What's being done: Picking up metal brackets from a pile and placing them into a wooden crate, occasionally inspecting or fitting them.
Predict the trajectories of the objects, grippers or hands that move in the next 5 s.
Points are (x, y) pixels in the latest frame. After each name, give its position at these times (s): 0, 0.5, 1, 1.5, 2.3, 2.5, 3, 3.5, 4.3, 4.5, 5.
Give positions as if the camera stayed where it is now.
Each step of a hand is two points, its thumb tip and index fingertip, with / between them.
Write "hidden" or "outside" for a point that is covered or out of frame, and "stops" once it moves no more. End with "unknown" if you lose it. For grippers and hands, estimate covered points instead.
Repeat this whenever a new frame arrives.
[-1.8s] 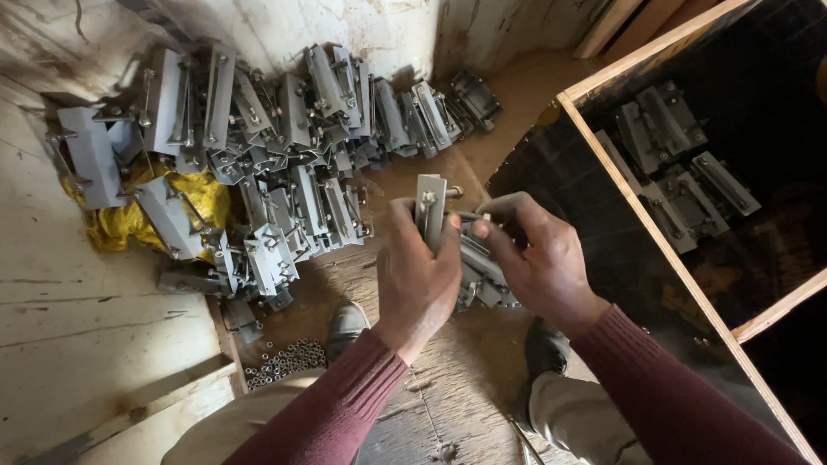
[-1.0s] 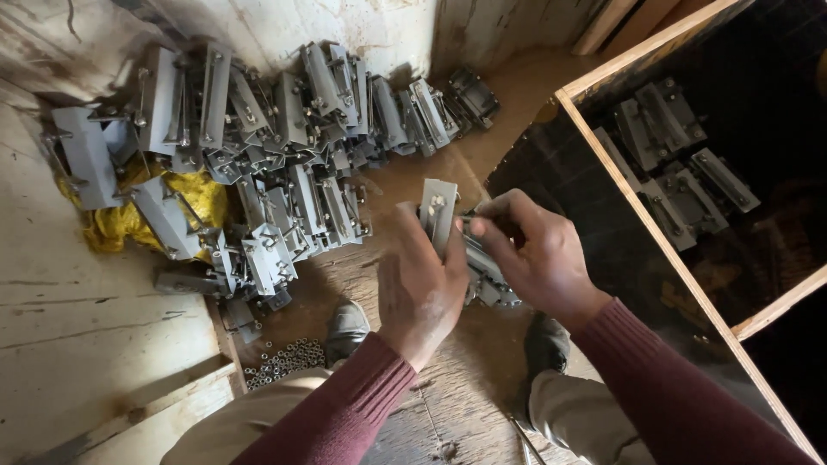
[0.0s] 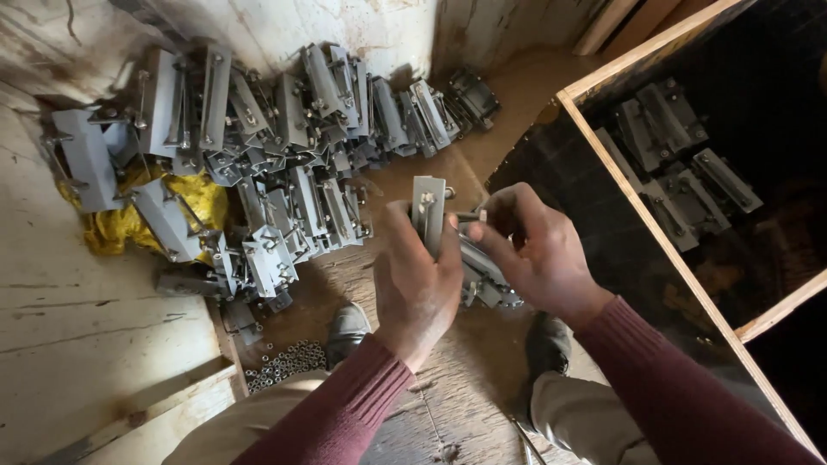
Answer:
gray metal bracket with bolts: (428, 217) (427, 218) (426, 216) (429, 217) (433, 219) (432, 219) (432, 218) (388, 213) stops
left hand: (460, 228)/(427, 211) (454, 231)/(425, 211) (459, 228)/(430, 206) (461, 230)/(430, 206) (459, 228)/(425, 203) (462, 231)/(426, 204) (459, 229)/(432, 214) (415, 211)/(394, 215) stops
right hand: (467, 228)/(489, 214) (475, 220)/(475, 226) (468, 224)/(477, 209) (472, 217)/(477, 228) (474, 211)/(481, 250) (460, 228)/(479, 218) (480, 210)/(476, 245) (448, 271)/(458, 260) (449, 275)/(461, 274) (446, 291)/(454, 271) (447, 281)/(469, 278)

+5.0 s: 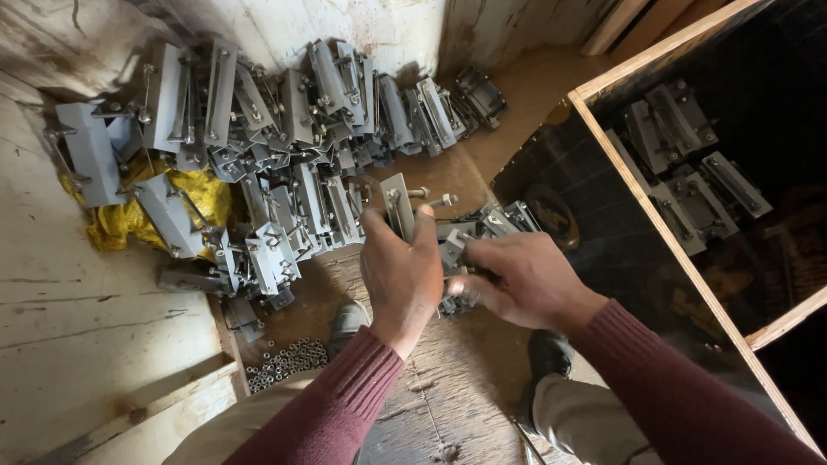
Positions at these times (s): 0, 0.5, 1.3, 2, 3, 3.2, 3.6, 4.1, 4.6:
gray metal bracket with bolts: (401, 214) (401, 215) (522, 202) (509, 233) hidden hidden hidden hidden hidden
gray metal bracket with bolts: (271, 257) (271, 257) (271, 257) (271, 257) (271, 257) (274, 249) (229, 195) (384, 183) (445, 219)
left hand: (428, 215)/(407, 218) (425, 216)/(403, 217) (425, 205)/(431, 208) (421, 203)/(432, 228) (418, 220)/(442, 236) (411, 221)/(436, 236) (408, 212)/(429, 230) (299, 168)/(276, 166) (482, 193)/(468, 195)
right hand: (456, 283)/(477, 280) (464, 264)/(472, 279) (528, 183)/(507, 163) (481, 273)/(490, 227) (252, 279)/(277, 267) (252, 267)/(275, 258) (220, 196)/(228, 186) (381, 202)/(382, 176) (442, 234)/(421, 229)

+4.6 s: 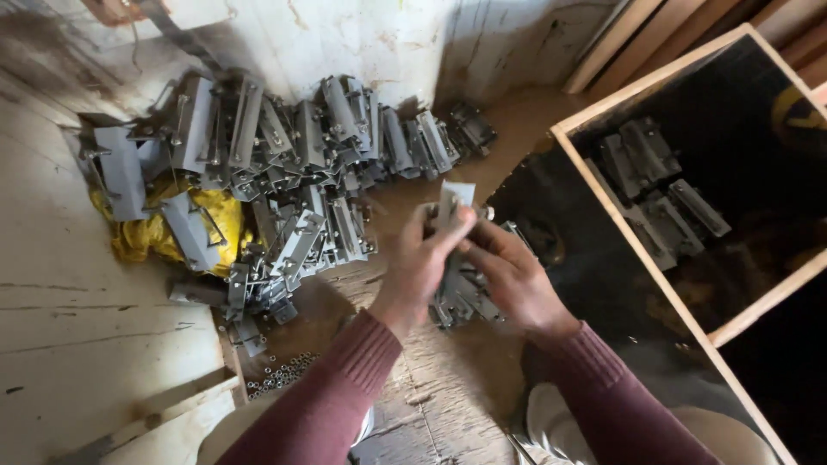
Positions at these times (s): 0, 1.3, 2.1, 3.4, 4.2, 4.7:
gray metal bracket with bolts: (451, 232) (469, 287) (468, 289) (453, 284) (440, 282) (439, 280)
left hand: (483, 210)/(469, 213) (502, 252)/(488, 269) (511, 254)/(483, 271) (476, 241)/(466, 261) (467, 219)/(440, 244) (465, 214)/(451, 237)
right hand: (450, 244)/(431, 241) (515, 264)/(521, 271) (499, 271)/(505, 258) (488, 305)/(491, 295) (477, 308)/(483, 309) (478, 320)/(486, 305)

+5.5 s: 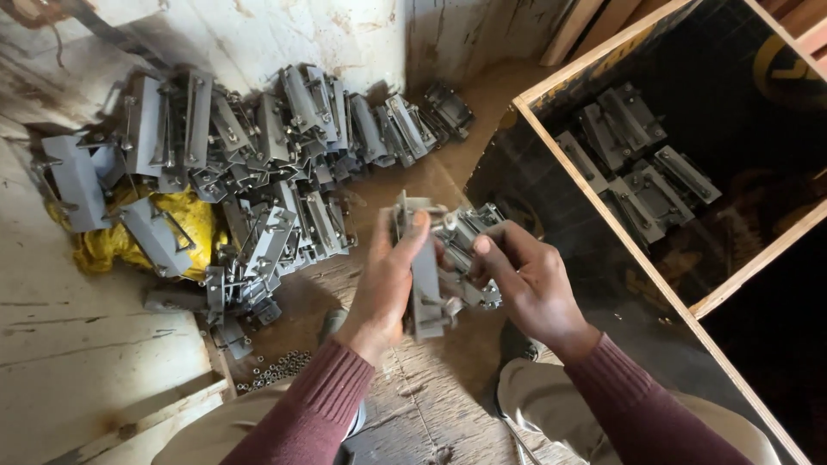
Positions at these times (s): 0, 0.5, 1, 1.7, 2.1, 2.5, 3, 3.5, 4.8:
gray metal bracket with bolts: (421, 267) (442, 285) (440, 282) (445, 286) (446, 287) (400, 268) (397, 269) (403, 271) (417, 272)
left hand: (424, 213)/(421, 212) (458, 227)/(473, 252) (443, 224)/(461, 254) (449, 236)/(465, 261) (446, 240)/(467, 256) (361, 208)/(399, 216) (364, 211)/(398, 226) (368, 213)/(400, 226) (372, 213)/(425, 225)
right hand: (476, 243)/(467, 259) (466, 247)/(468, 223) (460, 257)/(463, 232) (466, 260)/(474, 241) (471, 253)/(475, 270) (442, 329)/(442, 307) (433, 323)/(455, 313) (437, 311)/(463, 327) (464, 263)/(442, 280)

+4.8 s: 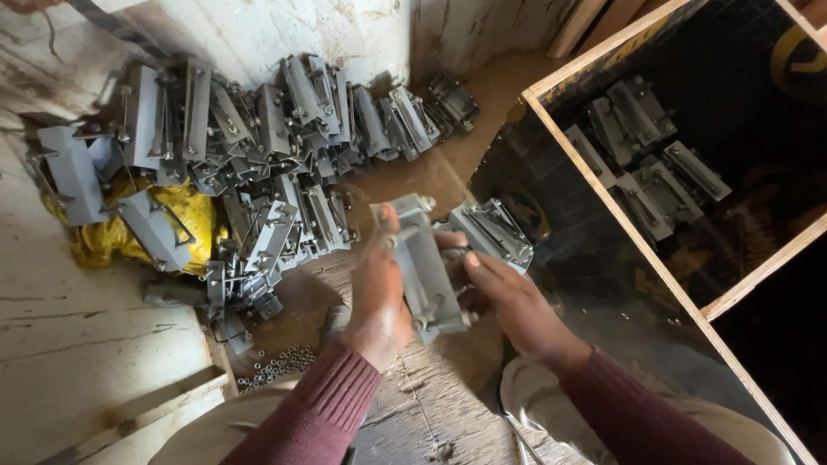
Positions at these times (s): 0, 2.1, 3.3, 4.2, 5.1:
gray metal bracket with bolts: (424, 267) (444, 215) (445, 201) stops
gray metal bracket with bolts: (273, 238) (273, 238) (325, 211) (426, 245) (432, 264)
left hand: (377, 206)/(430, 219) (415, 275)/(426, 284) (309, 212)/(294, 213) (438, 209)/(445, 221) (455, 223)/(456, 221)
right hand: (470, 257)/(447, 275) (439, 234)/(435, 232) (328, 209)/(337, 223) (446, 247)/(454, 229) (450, 268)/(430, 243)

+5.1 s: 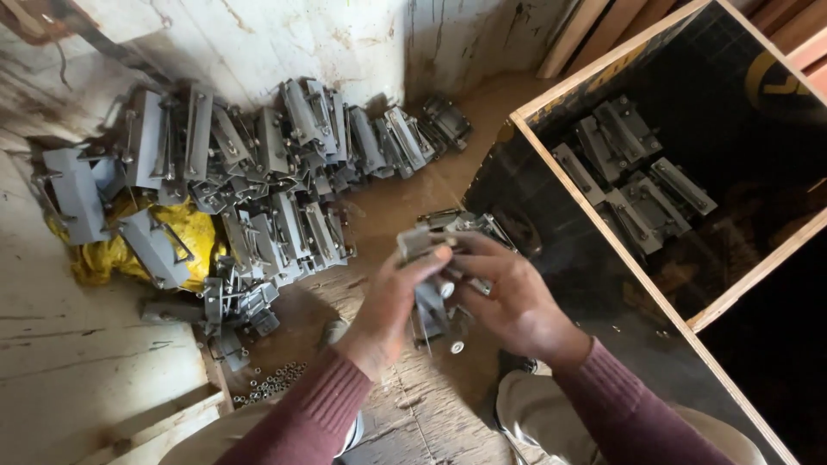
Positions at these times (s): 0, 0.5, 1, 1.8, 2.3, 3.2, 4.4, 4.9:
gray metal bracket with bolts: (426, 284) (417, 290) (420, 290) (419, 294) (412, 287) (401, 279) (406, 275) (377, 283)
left hand: (448, 244)/(450, 240) (418, 223)/(440, 244) (417, 224)/(443, 245) (435, 233)/(452, 264) (423, 220)/(430, 245) (436, 244)/(408, 243) (443, 253)/(423, 258) (397, 234)/(371, 244)
right hand: (444, 288)/(425, 263) (438, 257)/(437, 231) (445, 262)/(449, 247) (441, 246)/(448, 286) (450, 255)/(456, 262) (437, 267)/(446, 255) (448, 254)/(457, 291) (432, 292)/(461, 303)

